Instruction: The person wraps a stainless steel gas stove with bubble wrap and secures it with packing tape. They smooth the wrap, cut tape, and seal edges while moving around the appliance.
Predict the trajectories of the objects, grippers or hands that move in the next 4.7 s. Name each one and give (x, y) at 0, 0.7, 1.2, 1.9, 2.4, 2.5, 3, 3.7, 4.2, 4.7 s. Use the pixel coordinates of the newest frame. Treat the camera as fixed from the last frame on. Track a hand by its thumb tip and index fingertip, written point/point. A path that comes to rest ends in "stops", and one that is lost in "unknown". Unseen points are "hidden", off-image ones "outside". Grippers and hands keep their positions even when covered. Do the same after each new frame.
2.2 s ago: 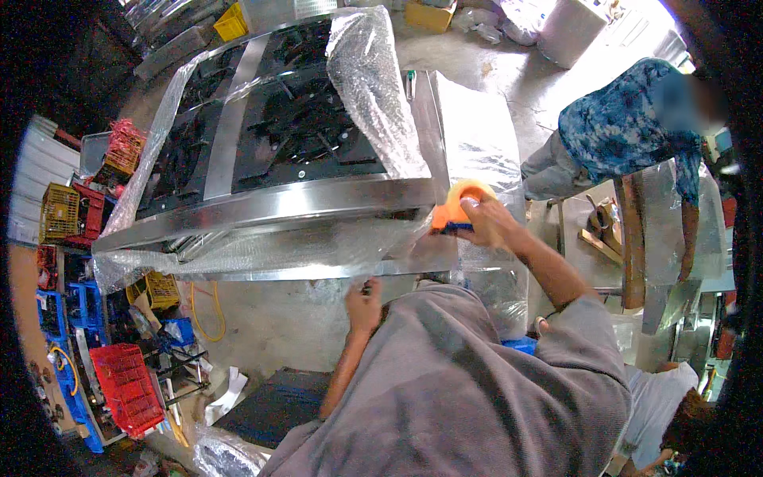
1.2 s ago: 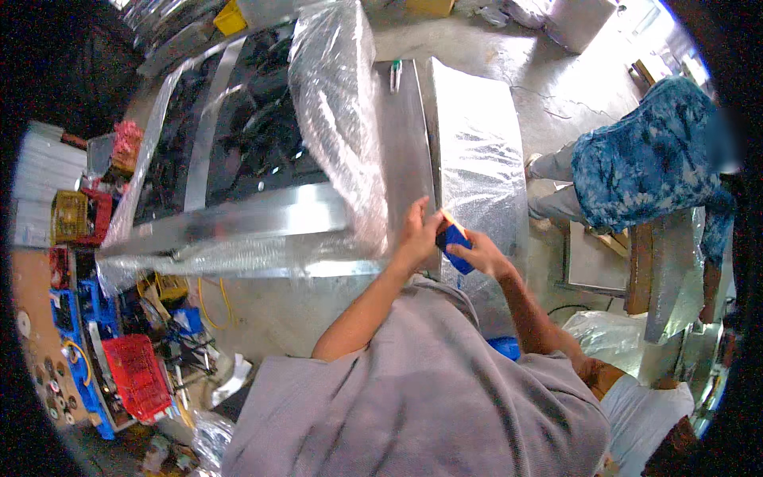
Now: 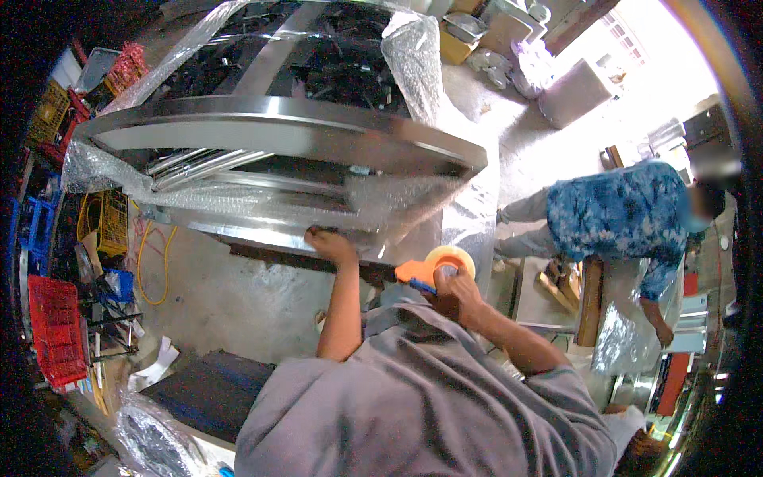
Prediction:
orange and blue tape dispenser: (436, 270) (434, 253) (445, 256) (413, 237) (411, 177) (414, 176) (448, 199) (408, 298) (237, 271) (156, 251)
left hand: (310, 228)/(312, 224) (365, 257)/(357, 242) (340, 243)/(338, 239) (308, 224)/(312, 217) (319, 237)/(328, 238) (348, 247)/(354, 256) (410, 198)/(398, 200) (253, 264)/(248, 262) (128, 201)/(147, 196) (135, 231)/(149, 237)
right hand: (425, 289)/(442, 279) (432, 282)/(444, 264) (442, 278)/(450, 264) (410, 265)/(421, 249) (419, 202)/(414, 183) (425, 200)/(419, 182) (446, 188)/(443, 203) (417, 297)/(414, 299) (240, 277)/(248, 273) (152, 257)/(170, 240)

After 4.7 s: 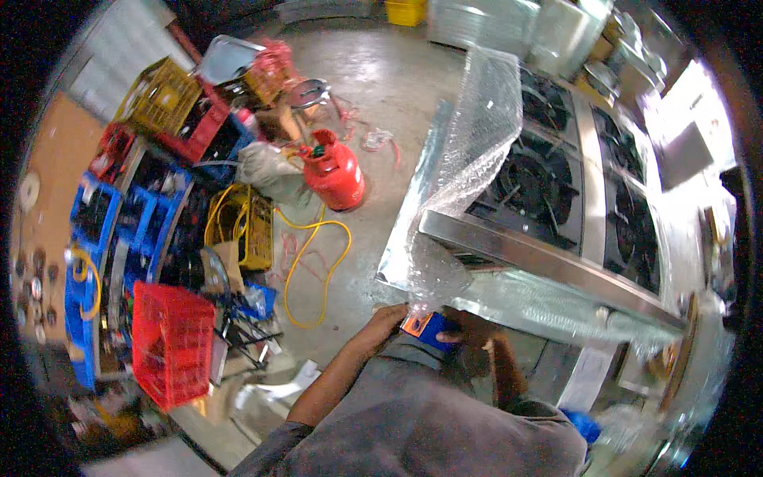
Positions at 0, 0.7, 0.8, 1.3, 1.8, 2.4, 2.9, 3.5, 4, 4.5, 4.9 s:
orange and blue tape dispenser: (429, 328) (368, 356) (366, 358) (390, 281) (366, 246) (347, 214) (358, 228) (436, 106) (496, 64) (516, 42) (536, 60)
left hand: (407, 306)/(420, 312) (398, 332)/(397, 333) (418, 343)/(416, 340) (467, 266)/(470, 263) (419, 278)/(429, 273) (418, 276)/(429, 291) (401, 180)/(417, 179) (487, 84)/(502, 72) (456, 75)/(477, 74) (489, 67)/(488, 73) (556, 126)/(542, 142)
right hand: (437, 340)/(440, 315) (359, 364)/(367, 356) (363, 363)/(363, 354) (408, 294)/(399, 271) (389, 263)/(388, 242) (368, 220)/(360, 221) (360, 223)/(365, 229) (430, 98)/(436, 115) (489, 48)/(519, 82) (506, 27)/(516, 50) (530, 48)/(536, 67)

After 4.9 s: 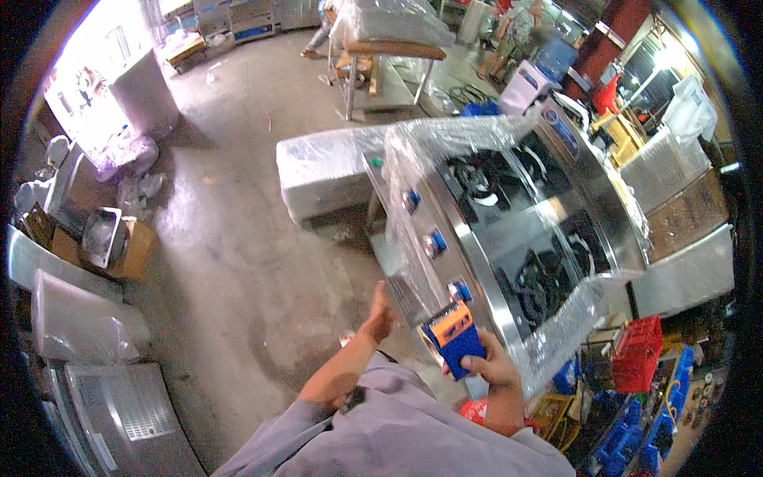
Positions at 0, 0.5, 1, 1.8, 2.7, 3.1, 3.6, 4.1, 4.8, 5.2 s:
orange and blue tape dispenser: (453, 340) (351, 243) (274, 170) (181, 113) (142, 137) hidden hidden hidden (137, 382) (225, 473)
large roll of bubble wrap: (86, 324) (86, 324) (86, 324) (86, 324) (86, 324) (76, 348) (81, 349) (119, 322) (206, 277) (225, 333)
left hand: (378, 278)/(391, 286) (293, 274)/(298, 281) (189, 208)/(194, 212) (177, 217)/(183, 222) (78, 257)/(87, 265) (49, 324)/(67, 332) (74, 309)/(86, 310) (105, 261)/(113, 257) (131, 227)/(143, 230) (146, 322)/(149, 336)
right hand: (456, 360)/(447, 335) (352, 249)/(353, 249) (271, 169)/(274, 177) (178, 114)/(182, 116) (137, 142)/(142, 140) (102, 183)/(107, 180) (92, 249)/(95, 245) (98, 304)/(100, 300) (142, 389)/(143, 386) (224, 473)/(220, 469)

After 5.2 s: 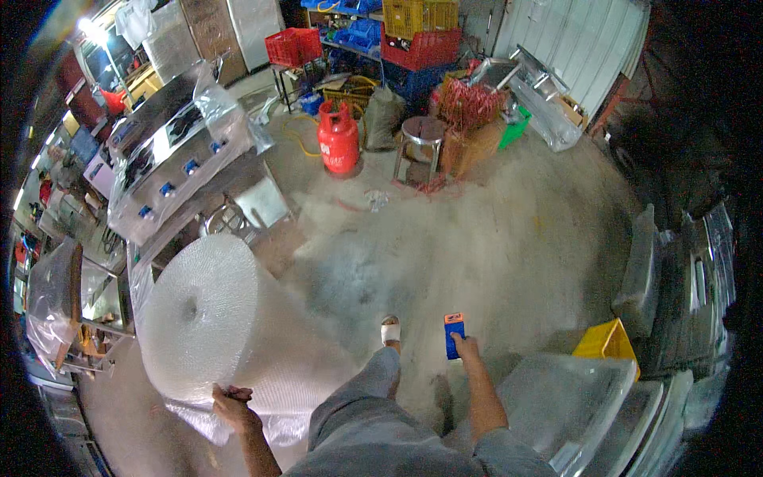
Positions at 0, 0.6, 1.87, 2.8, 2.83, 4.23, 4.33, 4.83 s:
orange and blue tape dispenser: (454, 336) (456, 194) (427, 145) hidden hidden hidden hidden hidden
large roll of bubble wrap: (232, 328) (250, 257) (345, 274) (358, 203) (362, 196) (353, 169) (326, 173) (271, 26)
left hand: (208, 384)/(232, 392) (179, 291)/(184, 297) (403, 301)/(412, 310) (375, 263)/(351, 302) (373, 254)/(347, 290) (471, 369)/(473, 375) (451, 381)/(463, 385) (269, 82)/(241, 93)
right hand: (452, 336)/(454, 344) (450, 188)/(452, 198) (423, 149)/(430, 147) (257, 180)/(255, 183) (248, 189)/(244, 193) (291, 50)/(292, 47) (287, 41)/(289, 37) (270, 50)/(266, 54)

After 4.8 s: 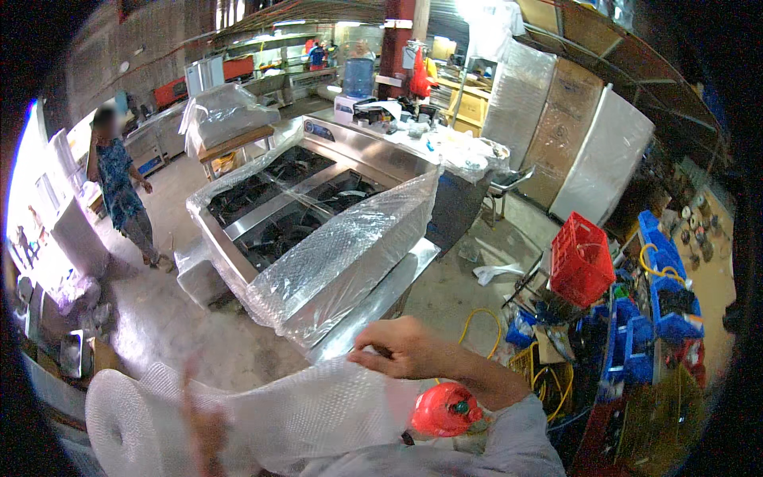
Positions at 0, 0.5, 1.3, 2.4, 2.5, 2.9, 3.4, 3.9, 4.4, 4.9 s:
large roll of bubble wrap: (141, 427) (156, 377) (162, 278) (369, 189) (370, 187) (351, 199) (395, 154) (395, 159) (307, 245) (361, 192)
left hand: (241, 402)/(203, 362) (313, 362)/(295, 362) (271, 305)/(268, 296) (395, 176)/(389, 182) (397, 187)/(392, 195) (385, 205)/(380, 212) (371, 226)/(368, 228) (407, 198)/(398, 191) (377, 214)/(370, 219) (356, 210)/(349, 209)
right hand: (354, 364)/(358, 352) (392, 345)/(374, 337) (465, 194)/(464, 196) (455, 171)/(457, 175) (444, 184)/(445, 189) (396, 228)/(396, 235) (458, 172)/(452, 175) (480, 152)/(474, 153) (392, 239)/(392, 248) (417, 216)/(413, 222)

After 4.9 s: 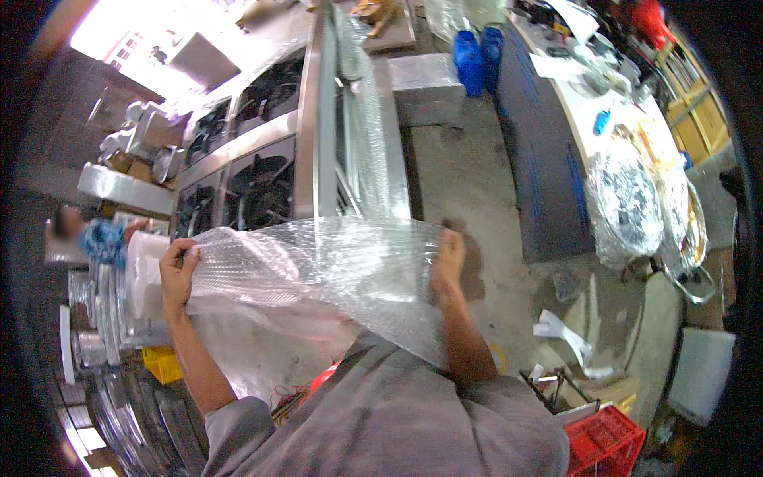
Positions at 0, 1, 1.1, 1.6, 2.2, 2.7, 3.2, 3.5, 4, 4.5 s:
large roll of bubble wrap: (149, 277) (122, 296) (122, 296) (121, 296) (135, 291) (149, 287) (143, 299) (125, 301) (141, 292) (170, 287)
left hand: (199, 254)/(196, 247) (157, 327)/(152, 325) (155, 342)/(151, 342) (120, 388)/(123, 386) (107, 249)/(113, 253) (195, 249)/(192, 257) (215, 249)/(207, 258) (225, 240)/(220, 247) (180, 261)/(177, 248) (222, 275)/(226, 270)
right hand: (446, 232)/(437, 234) (470, 252)/(477, 238) (476, 251)/(484, 238) (654, 254)/(664, 244) (458, 204)/(463, 212) (386, 228)/(378, 230) (477, 176)/(481, 184) (207, 287)/(215, 255) (211, 259)/(223, 251) (236, 241)/(246, 249)

